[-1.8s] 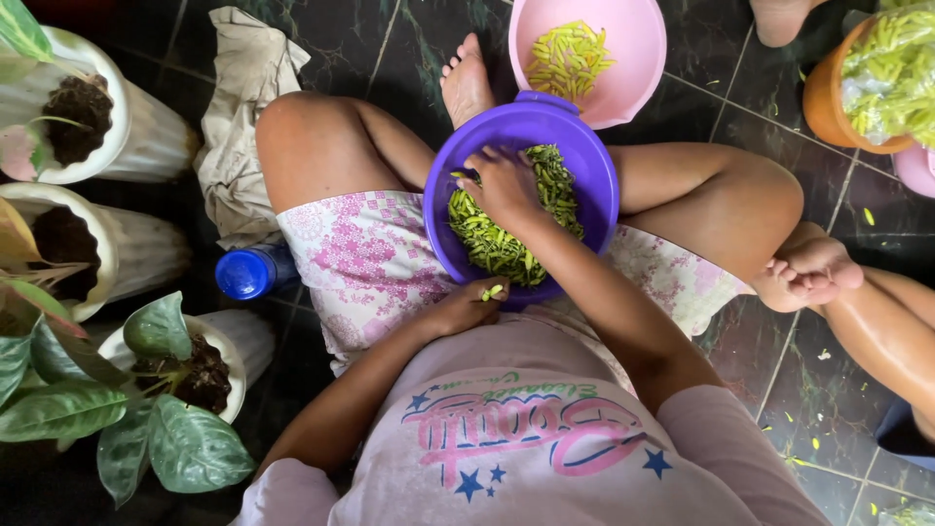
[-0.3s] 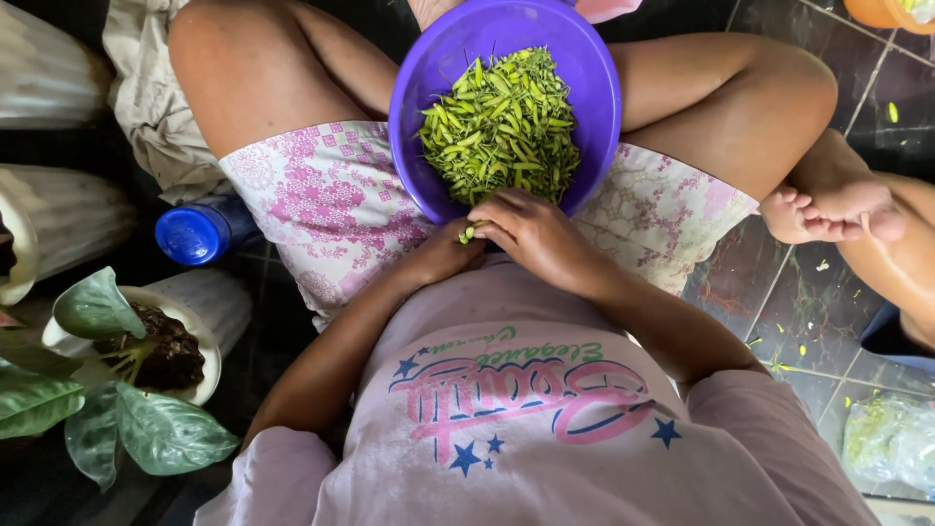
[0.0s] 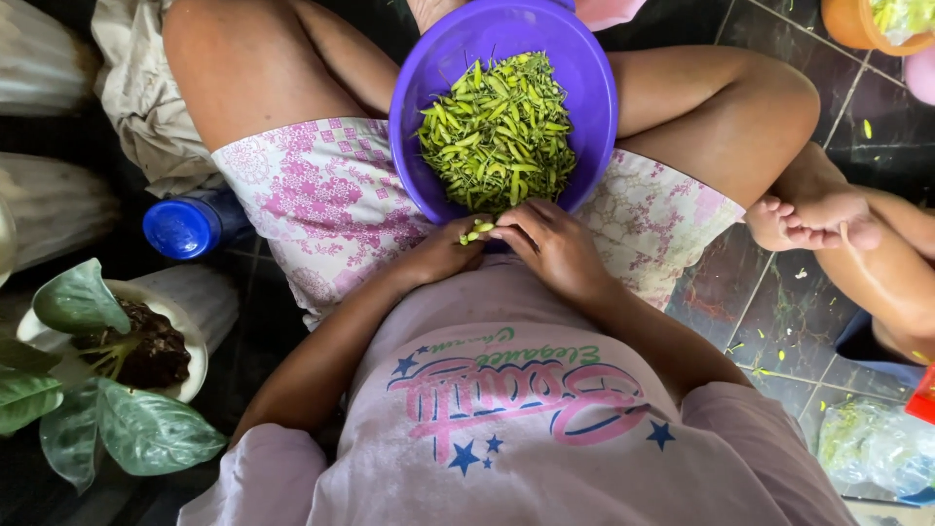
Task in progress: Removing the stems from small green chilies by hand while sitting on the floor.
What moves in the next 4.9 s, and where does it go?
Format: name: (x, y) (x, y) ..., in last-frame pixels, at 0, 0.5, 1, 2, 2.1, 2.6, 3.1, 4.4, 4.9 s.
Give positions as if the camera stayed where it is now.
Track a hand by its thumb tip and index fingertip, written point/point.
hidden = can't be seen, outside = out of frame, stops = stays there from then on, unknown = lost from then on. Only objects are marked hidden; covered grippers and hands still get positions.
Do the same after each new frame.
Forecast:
small bunch of green chilies: (475, 232) (472, 234) (472, 234) (476, 233) (475, 230) (450, 236) (461, 239) (506, 220) hidden
right hand: (498, 230)/(501, 226) (518, 214)/(510, 214) (515, 177)/(517, 171) (493, 220)/(494, 213) (496, 221)/(495, 215) (488, 231)/(488, 227) (497, 232)/(504, 231) (506, 221)/(499, 206) (570, 107)/(557, 80)

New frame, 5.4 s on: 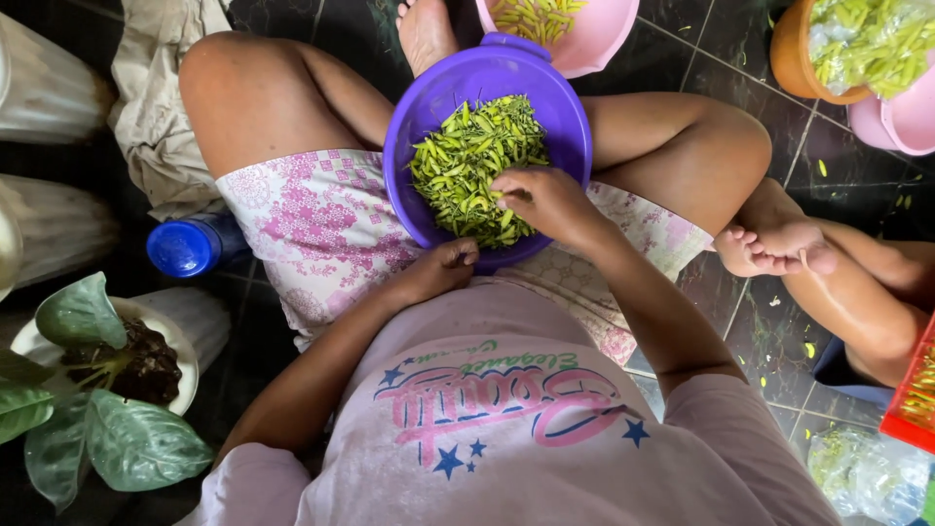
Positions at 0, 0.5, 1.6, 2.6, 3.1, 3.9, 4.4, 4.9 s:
right hand: (504, 201)/(493, 183) (593, 130)/(572, 113) (480, 239)/(481, 237) (516, 195)/(507, 192) (531, 222)/(527, 208) (478, 244)/(473, 235) (480, 236)/(480, 233) (493, 172)/(496, 170)

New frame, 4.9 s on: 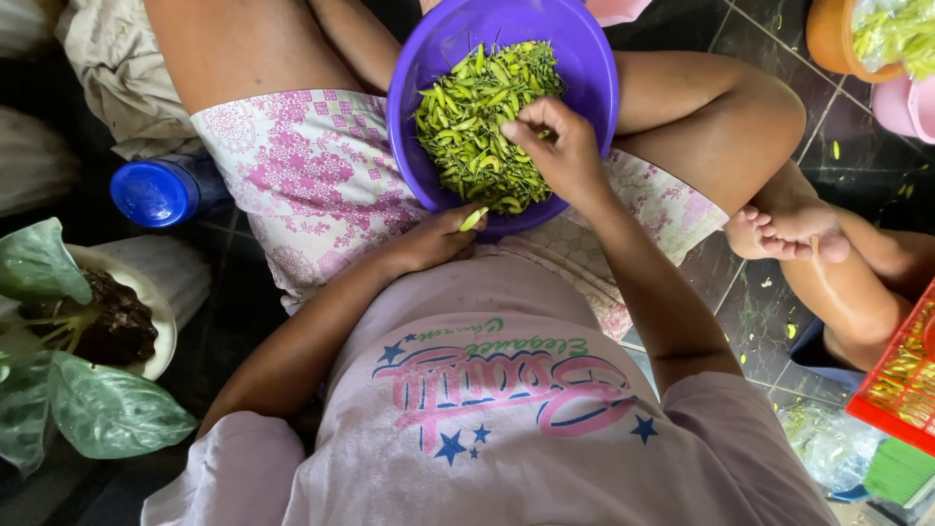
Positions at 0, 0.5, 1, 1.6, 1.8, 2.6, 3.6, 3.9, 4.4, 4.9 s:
small green chili: (473, 219) (467, 219) (465, 220) (494, 207) (588, 32) hidden hidden hidden hidden hidden
right hand: (506, 133)/(510, 131) (481, 139)/(475, 122) (503, 209)/(495, 194) (483, 214)/(482, 205) (588, 73)/(598, 39) (503, 172)/(499, 132) (479, 219)/(479, 212) (519, 179)/(515, 164) (527, 149)/(529, 143) (493, 209)/(497, 212)

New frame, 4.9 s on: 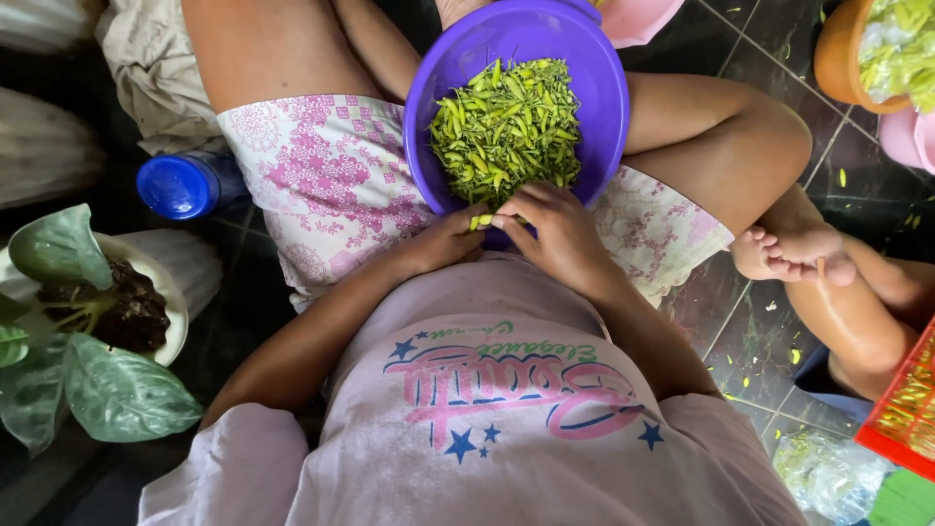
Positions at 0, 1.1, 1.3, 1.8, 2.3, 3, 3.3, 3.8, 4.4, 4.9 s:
small green chili: (479, 222) (480, 242) (480, 238) (472, 234) (475, 231) (522, 188) hidden hidden hidden hidden
left hand: (482, 242)/(493, 233) (478, 257)/(498, 238) (479, 252)/(499, 235) (475, 252)/(494, 234) (479, 250)/(492, 245) (477, 248)/(489, 240) (480, 244)/(474, 244) (479, 250)/(483, 243) (481, 253)/(479, 250) (479, 253)/(489, 244)
right hand: (503, 217)/(506, 219) (505, 229)/(486, 234) (512, 202)/(499, 200) (446, 121)/(444, 98) (526, 179)/(524, 155) (513, 191)/(506, 182) (576, 49)/(578, 12) (464, 127)/(458, 101) (480, 228)/(477, 214) (490, 224)/(490, 217)

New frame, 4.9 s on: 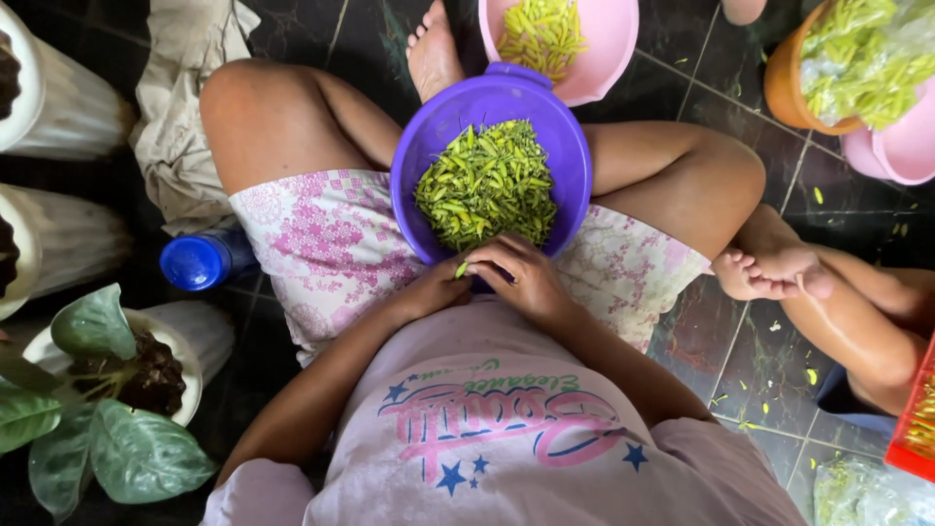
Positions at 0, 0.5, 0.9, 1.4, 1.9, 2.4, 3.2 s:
left hand: (472, 293)/(481, 284) (474, 289)/(483, 274) (473, 289)/(488, 265) (471, 281)/(485, 268) (476, 287)/(487, 272) (477, 287)/(487, 276) (478, 289)/(485, 283)
right hand: (472, 264)/(471, 257) (471, 264)/(471, 262) (473, 265)/(474, 258) (478, 181)/(472, 153) (466, 188)/(448, 170) (490, 245)/(485, 225) (481, 262)/(471, 250)

